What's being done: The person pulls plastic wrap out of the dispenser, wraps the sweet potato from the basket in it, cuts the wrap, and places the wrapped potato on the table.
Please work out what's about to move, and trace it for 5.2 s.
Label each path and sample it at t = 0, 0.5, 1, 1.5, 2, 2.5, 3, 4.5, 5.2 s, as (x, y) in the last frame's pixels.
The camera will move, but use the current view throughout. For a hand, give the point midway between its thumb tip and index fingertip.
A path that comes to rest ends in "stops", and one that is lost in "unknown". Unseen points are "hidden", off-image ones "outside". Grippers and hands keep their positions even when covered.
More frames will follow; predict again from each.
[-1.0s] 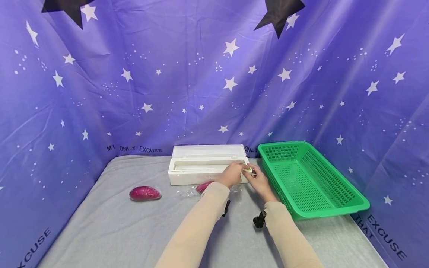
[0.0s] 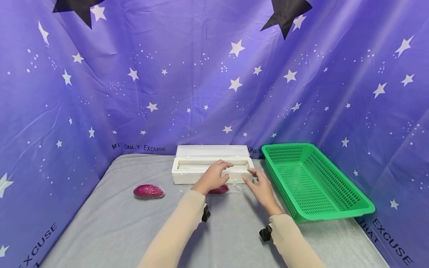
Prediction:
purple sweet potato in plastic wrap: (217, 189) (217, 187) (215, 186) (214, 189) (214, 190) (214, 191) (216, 193) (216, 205) (217, 210)
left hand: (234, 170) (219, 179) (212, 189) (212, 191) (211, 192) (211, 194) (213, 195) (211, 208) (211, 210)
right hand: (249, 175) (232, 183) (224, 187) (223, 190) (223, 192) (223, 192) (225, 192) (226, 205) (228, 208)

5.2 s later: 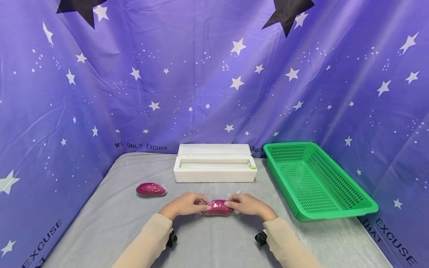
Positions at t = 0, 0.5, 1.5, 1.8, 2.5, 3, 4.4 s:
purple sweet potato in plastic wrap: (218, 208) (217, 208) (218, 200) (217, 199) (216, 197) (217, 198) (218, 202)
left hand: (212, 208) (218, 211) (217, 203) (217, 201) (215, 194) (214, 194) (214, 203)
right hand: (230, 207) (227, 205) (224, 204) (223, 201) (223, 198) (222, 196) (221, 200)

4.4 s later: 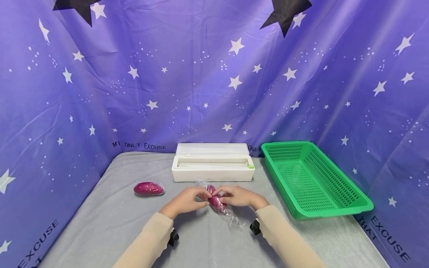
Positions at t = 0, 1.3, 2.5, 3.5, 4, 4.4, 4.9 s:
left hand: (212, 202) (215, 214) (221, 208) (221, 207) (219, 204) stops
right hand: (219, 199) (221, 203) (218, 212) (221, 204) (221, 202) stops

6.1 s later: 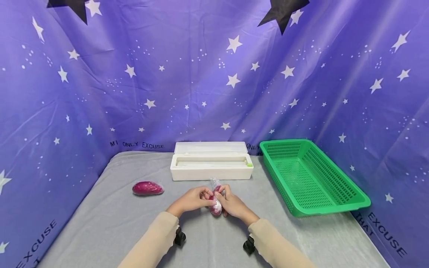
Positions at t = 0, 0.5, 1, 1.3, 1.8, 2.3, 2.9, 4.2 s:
left hand: (217, 201) (217, 199) (215, 195) (213, 195) (214, 189) (219, 187) (221, 192) (219, 197)

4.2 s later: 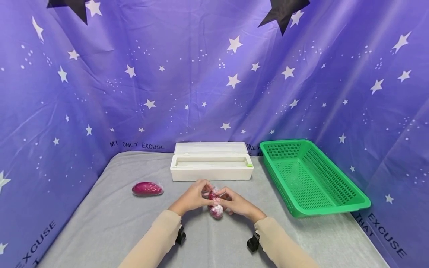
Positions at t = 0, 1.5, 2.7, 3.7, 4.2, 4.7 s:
purple sweet potato in plastic wrap: (216, 204) (213, 205) (211, 202) (213, 192) (211, 192) (204, 191)
left hand: (219, 198) (214, 205) (208, 204) (206, 189) (205, 188) (198, 186)
right hand: (219, 199) (226, 197) (226, 204) (227, 189) (224, 193) (219, 190)

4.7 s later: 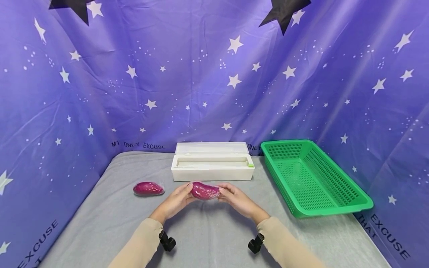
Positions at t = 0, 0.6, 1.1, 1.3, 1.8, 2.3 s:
purple sweet potato in plastic wrap: (205, 191) (192, 191) (170, 195) (162, 197) (146, 197) (140, 200)
left hand: (199, 186) (182, 182) (163, 193) (155, 193) (136, 196) (130, 198)
right hand: (220, 190) (206, 193) (187, 197) (179, 199) (162, 201) (156, 204)

